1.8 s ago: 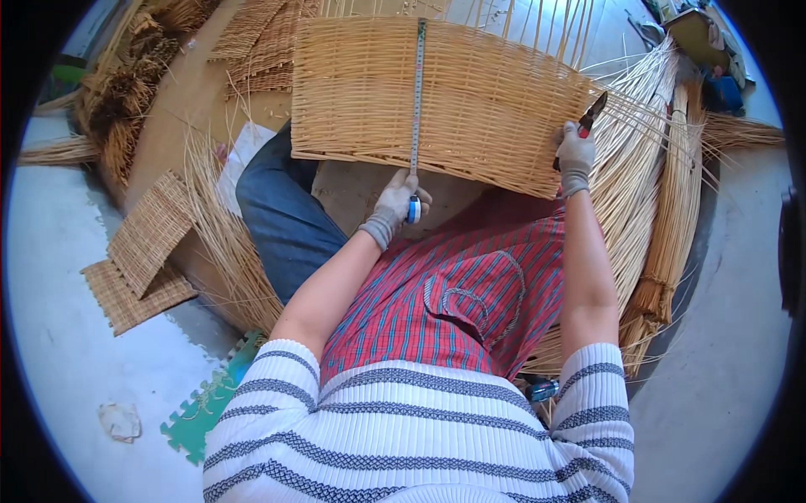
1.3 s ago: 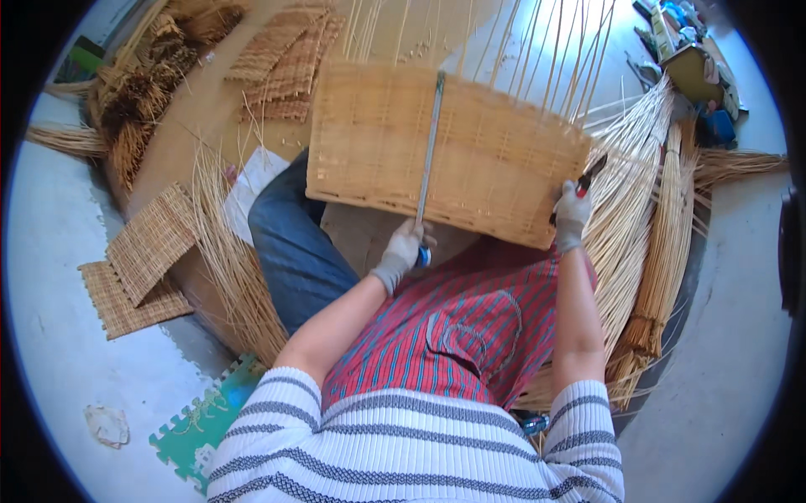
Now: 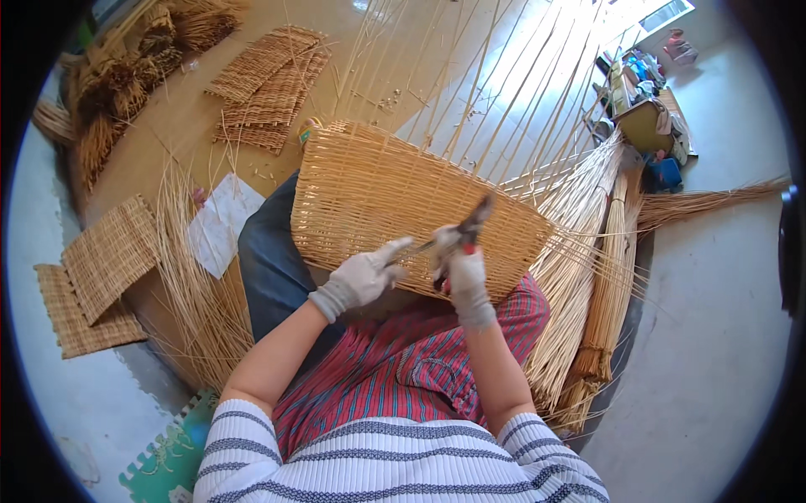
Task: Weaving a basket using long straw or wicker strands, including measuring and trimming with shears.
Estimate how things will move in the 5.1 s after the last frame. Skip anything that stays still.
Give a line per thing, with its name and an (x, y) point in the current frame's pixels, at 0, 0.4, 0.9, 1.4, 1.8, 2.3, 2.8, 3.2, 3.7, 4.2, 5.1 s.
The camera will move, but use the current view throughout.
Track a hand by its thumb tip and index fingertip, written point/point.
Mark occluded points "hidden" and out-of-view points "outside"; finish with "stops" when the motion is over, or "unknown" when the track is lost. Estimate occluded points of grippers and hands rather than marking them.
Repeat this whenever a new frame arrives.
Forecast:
woven wicker basket: (413, 207) (419, 205) (419, 190) (416, 188) (415, 189) (407, 215) (413, 221) (405, 218) (407, 216) (410, 217) (416, 219)
blue tape measure: (395, 262) (383, 266) (375, 244) (356, 286) (355, 284) hidden hidden hidden hidden hidden hidden
red-handled pruning shears: (467, 239) (482, 212) (482, 194) (484, 189) (485, 192) (454, 256) (408, 147) (397, 152) (424, 162) (460, 172) (481, 184)
left hand: (397, 266)/(405, 243) (380, 231)/(387, 243) (371, 205)/(379, 216) (351, 248)/(359, 255) (352, 251)/(354, 249) (345, 238)/(344, 235) (331, 170)/(321, 139) (333, 173)/(324, 144) (364, 178)/(366, 152) (395, 182)/(396, 162) (428, 182)/(421, 180)
right hand: (430, 238)/(430, 240) (464, 205)/(463, 204) (466, 187)/(462, 190) (468, 182)/(465, 185) (467, 185)/(465, 188) (434, 259)/(448, 241) (406, 173)/(421, 140) (404, 176)/(420, 147) (432, 191)/(448, 161) (462, 194)/(477, 173) (481, 207)/(496, 186)

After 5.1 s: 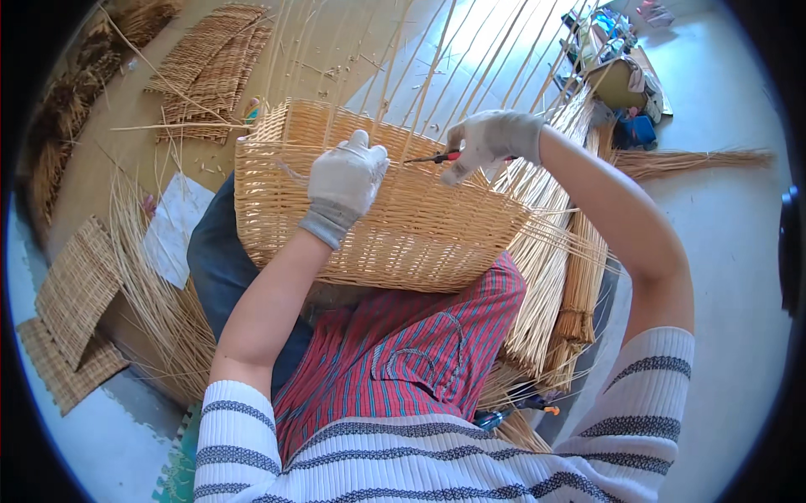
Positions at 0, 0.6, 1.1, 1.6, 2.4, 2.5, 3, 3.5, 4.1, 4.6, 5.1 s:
woven wicker basket: (375, 201) (382, 204) (381, 202) (379, 204) (380, 204) (385, 205) (394, 211) (399, 217) (375, 184) (379, 166) (377, 174)
blue tape measure: hidden hidden hidden hidden hidden hidden hidden hidden (414, 264) (406, 280) (421, 285)
red-handled pruning shears: (446, 157) (430, 161) (439, 161) (475, 173) (496, 163) (509, 176) (537, 181) (450, 280) (497, 199) (502, 178) (496, 194)
left hand: (384, 160)/(376, 159) (381, 158)/(371, 157) (380, 171)/(376, 161) (381, 172)/(378, 159) (382, 178)/(387, 159) (399, 175)/(405, 160) (435, 244)/(440, 206) (446, 306)/(444, 268) (411, 225)/(417, 233) (402, 244)/(405, 244) (421, 251)/(427, 257)
right hand: (447, 185)/(463, 157) (436, 191)/(455, 161) (452, 193)/(452, 155) (489, 197)/(480, 166) (496, 190)/(503, 169) (504, 200)/(513, 176) (529, 198)/(539, 186) (438, 300)/(433, 293) (474, 203)/(475, 203) (481, 176)/(479, 175) (478, 193)/(477, 189)

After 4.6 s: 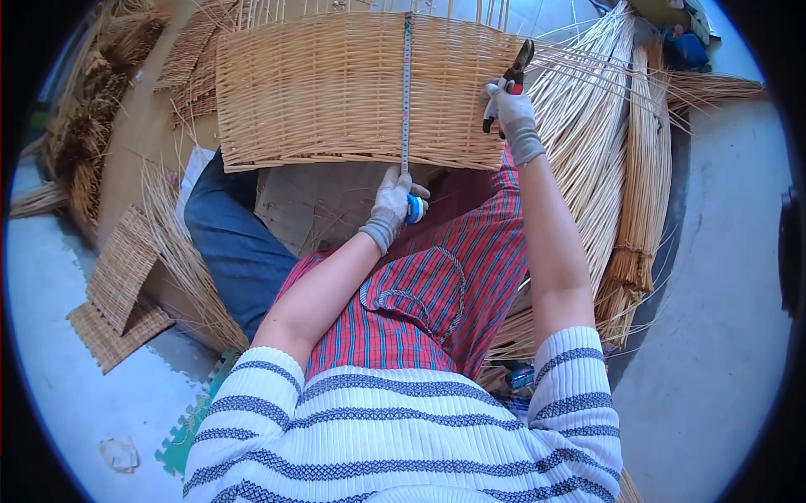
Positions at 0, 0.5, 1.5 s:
woven wicker basket: (365, 92) (363, 100) (360, 110)
blue tape measure: (414, 209) (430, 213) (450, 225)
red-handled pruning shears: (513, 83) (509, 102) (506, 116)
left hand: (404, 169)/(411, 170) (426, 175)/(435, 182) (455, 190)/(459, 193)
right hand: (486, 84)/(485, 84) (485, 103)/(485, 99) (480, 118)/(483, 115)

